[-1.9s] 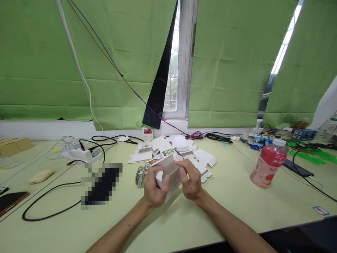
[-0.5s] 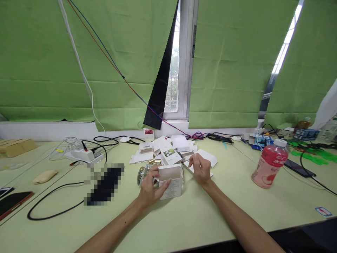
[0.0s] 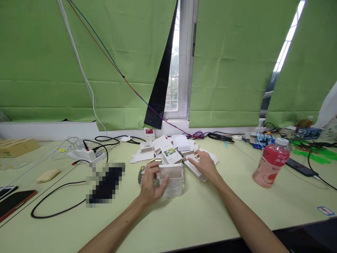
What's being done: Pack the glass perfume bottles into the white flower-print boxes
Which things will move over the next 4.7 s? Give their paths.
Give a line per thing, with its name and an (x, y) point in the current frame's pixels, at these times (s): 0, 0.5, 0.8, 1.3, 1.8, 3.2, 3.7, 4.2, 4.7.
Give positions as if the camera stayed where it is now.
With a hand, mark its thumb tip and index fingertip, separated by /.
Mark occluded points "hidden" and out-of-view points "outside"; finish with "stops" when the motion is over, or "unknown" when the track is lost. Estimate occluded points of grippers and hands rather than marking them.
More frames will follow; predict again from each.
white folded cardboard insert: (196, 169) (194, 166) (194, 166) (194, 166) (192, 159) (189, 146) (187, 145) (183, 145) (184, 148)
left hand: (165, 174)/(161, 172) (159, 174)/(160, 168) (156, 173)/(158, 166) (154, 171)/(156, 165) (153, 170)/(155, 164) (188, 157)/(186, 141) (187, 163)/(190, 141) (180, 158)/(184, 137) (174, 157)/(185, 139)
right hand: (190, 158)/(194, 157) (189, 167)/(195, 156) (190, 166)/(195, 156) (190, 165)/(195, 157) (189, 154)/(195, 150) (192, 148)/(196, 140) (185, 155)/(194, 139) (184, 157)/(196, 135) (181, 160)/(193, 136)

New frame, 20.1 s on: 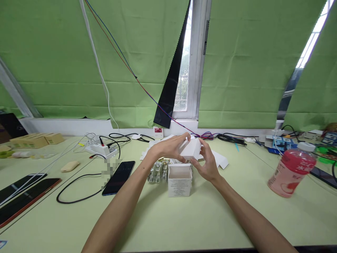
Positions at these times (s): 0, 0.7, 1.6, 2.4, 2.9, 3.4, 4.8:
left hand: (186, 162)/(190, 143) (185, 162)/(190, 144) (185, 161)/(189, 143) (185, 161)/(189, 143) (185, 161)/(189, 143) (185, 161)/(189, 143) (181, 155)/(188, 139)

